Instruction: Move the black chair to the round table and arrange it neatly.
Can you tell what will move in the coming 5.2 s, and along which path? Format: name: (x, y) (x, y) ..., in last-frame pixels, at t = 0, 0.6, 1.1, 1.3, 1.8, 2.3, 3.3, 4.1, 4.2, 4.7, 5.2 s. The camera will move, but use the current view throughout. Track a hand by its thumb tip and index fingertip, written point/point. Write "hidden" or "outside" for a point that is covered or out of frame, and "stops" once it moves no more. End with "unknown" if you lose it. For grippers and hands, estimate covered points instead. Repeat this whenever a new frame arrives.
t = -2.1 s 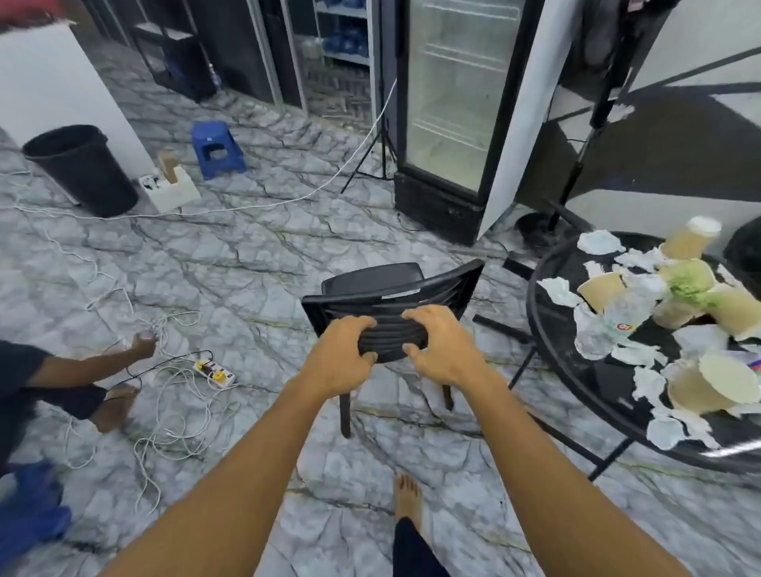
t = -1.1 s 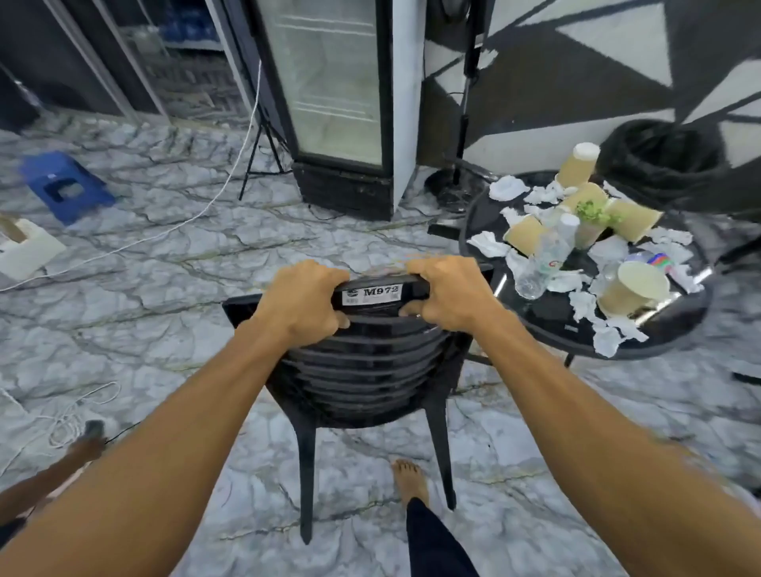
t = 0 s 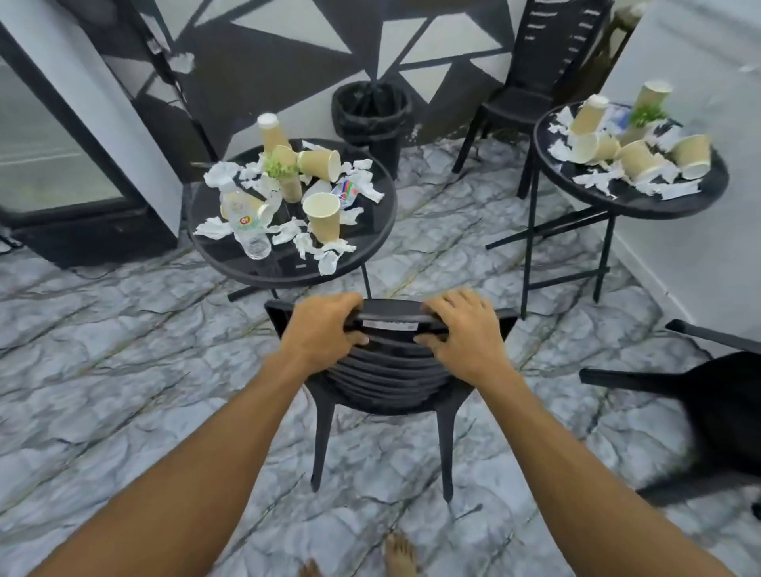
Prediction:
black plastic slatted chair: (390, 369) (395, 350) (352, 343) (342, 340) (348, 344) (352, 379) (347, 375) (345, 370) (346, 369) (330, 373) (330, 373)
left hand: (367, 339)/(353, 316) (355, 287)/(330, 261) (282, 272)/(251, 250) (275, 279)/(243, 261) (292, 309)/(264, 299) (322, 411)/(295, 420) (346, 417)/(317, 408) (342, 409)/(322, 413) (347, 411)/(327, 411) (521, 349)/(510, 315) (550, 267)/(534, 255)
right hand: (417, 339)/(427, 313) (413, 294)/(454, 274) (342, 261)/(370, 232) (332, 268)/(361, 240) (352, 291)/(376, 264) (404, 394)/(403, 373) (383, 409)/(398, 380) (381, 400)/(397, 386) (388, 403)/(400, 390) (551, 350)/(549, 333) (591, 274)/(584, 266)

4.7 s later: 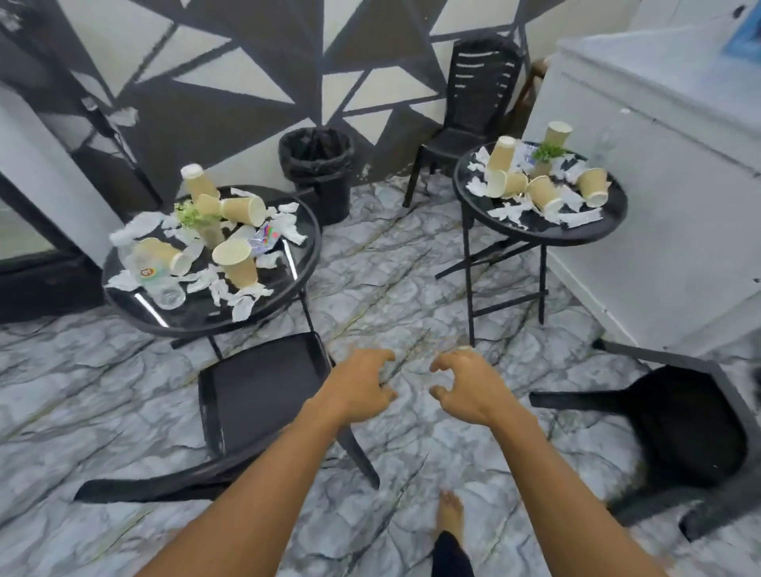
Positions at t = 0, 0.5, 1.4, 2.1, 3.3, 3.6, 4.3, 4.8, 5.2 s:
black plastic slatted chair: hidden (287, 195) (287, 195) (287, 195) (235, 229) (222, 186) (187, 162) (163, 163) (134, 173)
left hand: (398, 389)/(393, 354) (442, 302)/(431, 290) (365, 167)/(358, 170) (305, 130)/(301, 134) (291, 183)/(291, 184) (260, 139)/(263, 137) (220, 105)/(201, 104) (149, 100)/(148, 99) (108, 106)/(99, 102)
right hand: (430, 387)/(433, 369) (483, 305)/(480, 298) (392, 160)/(391, 161) (323, 124)/(321, 128) (305, 181)/(293, 181) (276, 133)/(259, 124) (181, 89)/(163, 87) (157, 98)/(133, 90) (92, 98)/(75, 90)

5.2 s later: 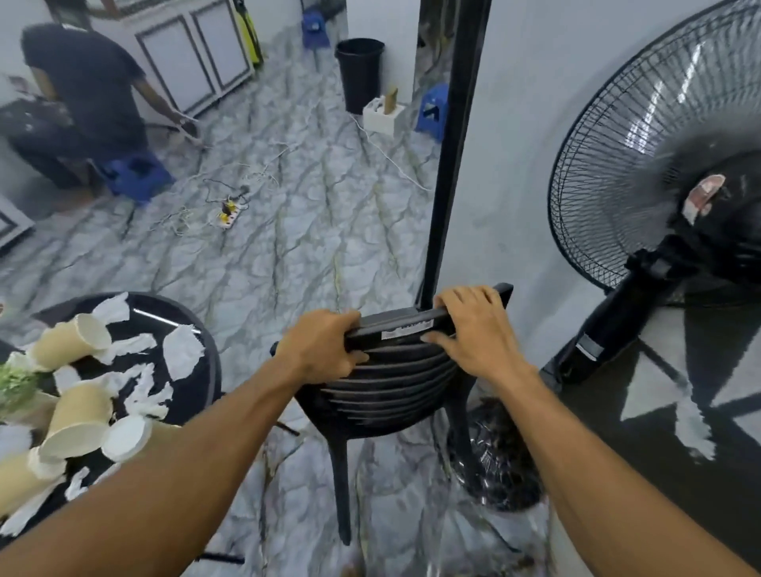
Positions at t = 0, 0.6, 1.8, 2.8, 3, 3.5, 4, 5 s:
black plastic slatted chair: (386, 381) (377, 332) (328, 458) (264, 491) (282, 484) (295, 490) (335, 502) (326, 505)
left hand: (367, 355)/(348, 337) (340, 275)/(316, 249) (245, 472)/(195, 471) (162, 573)/outside (210, 534)/(155, 573) (260, 556)/outside outside outside
right hand: (423, 335)/(440, 309) (386, 262)/(397, 223) (308, 392)/(313, 333) (228, 453)/(230, 401) (264, 426)/(266, 383) (307, 441)/(310, 395) (420, 447)/(410, 445) (409, 435)/(413, 431)

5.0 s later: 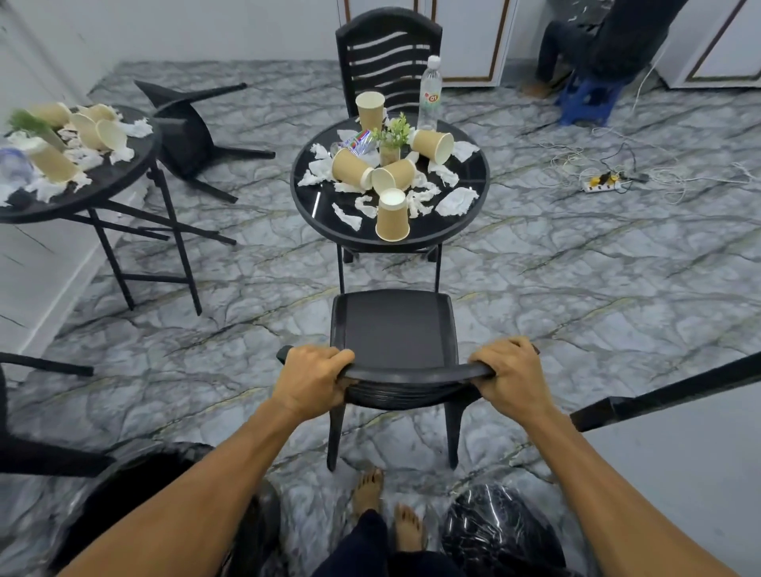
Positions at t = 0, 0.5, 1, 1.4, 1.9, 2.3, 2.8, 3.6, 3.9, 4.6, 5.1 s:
left hand: (338, 378)/(339, 369) (343, 342)/(325, 338) (373, 397)/(356, 375) (358, 377)/(341, 371) (358, 387)/(344, 391) (332, 366)/(320, 363) (232, 312)/(226, 312) (171, 205)/(172, 205) (183, 169)/(182, 172) (196, 71)/(198, 74) (229, 31)/(229, 36)
right hand: (474, 370)/(478, 369) (442, 355)/(459, 347) (437, 393)/(456, 385) (423, 383)/(444, 376) (426, 395)/(449, 391) (376, 366)/(396, 365) (270, 315)/(285, 313) (206, 199)/(221, 203) (210, 166)/(225, 172) (212, 67)/(221, 72) (246, 26)/(253, 31)

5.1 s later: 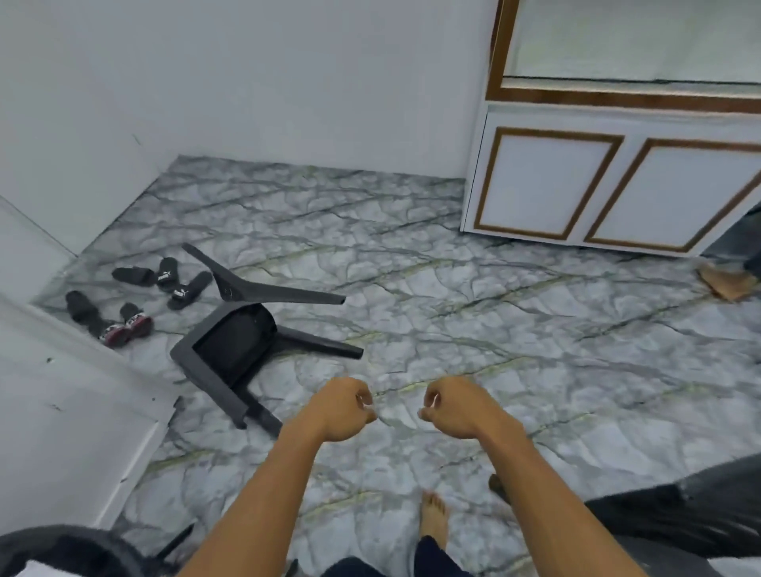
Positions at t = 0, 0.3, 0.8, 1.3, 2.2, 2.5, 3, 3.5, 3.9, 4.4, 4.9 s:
black plastic slatted chair: (235, 335) (235, 335) (235, 335) (235, 335) (235, 335) (235, 335) (218, 327) (189, 314) (197, 324) (188, 361) (142, 397)
left hand: (374, 411)/(369, 400) (377, 300)/(371, 299) (362, 197)/(356, 201) (298, 165)/(293, 172) (175, 202)/(154, 208) (187, 241)/(175, 247) (167, 235)/(168, 234) (88, 187)/(79, 181) (123, 204)/(73, 213) (73, 245)/(44, 256) (50, 329)/(29, 347)
right hand: (419, 411)/(429, 408) (411, 292)/(420, 292) (392, 192)/(398, 194) (315, 155)/(316, 160) (179, 201)/(166, 199) (194, 243)/(179, 245) (189, 242)/(178, 245) (115, 189)/(103, 190) (119, 195)/(101, 189) (66, 232)/(45, 235) (16, 299)/outside

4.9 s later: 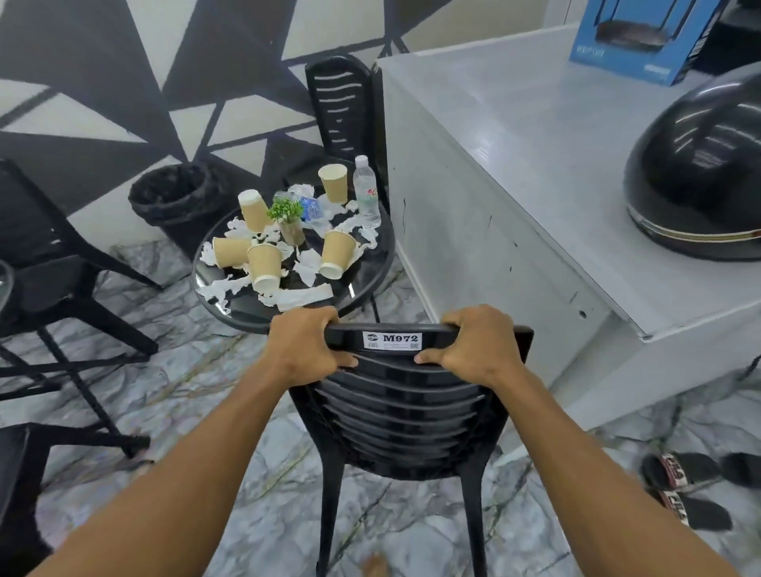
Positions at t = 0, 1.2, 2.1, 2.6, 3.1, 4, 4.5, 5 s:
black plastic slatted chair: (402, 410) (322, 350) (333, 401) (350, 457) (343, 445) (347, 480) (340, 509) (315, 542)
left hand: (360, 365)/(334, 340) (268, 295)/(246, 262) (288, 398)/(258, 390) (297, 506)/(278, 522) (276, 471)/(273, 472) (295, 532)/(286, 530) (327, 531)/(315, 536) outside
right hand: (412, 360)/(448, 347) (326, 281)/(332, 250) (363, 367)/(382, 342) (407, 465)/(423, 457) (395, 423)/(413, 412) (404, 493)/(428, 475) (387, 508)/(415, 499) outside/(212, 576)

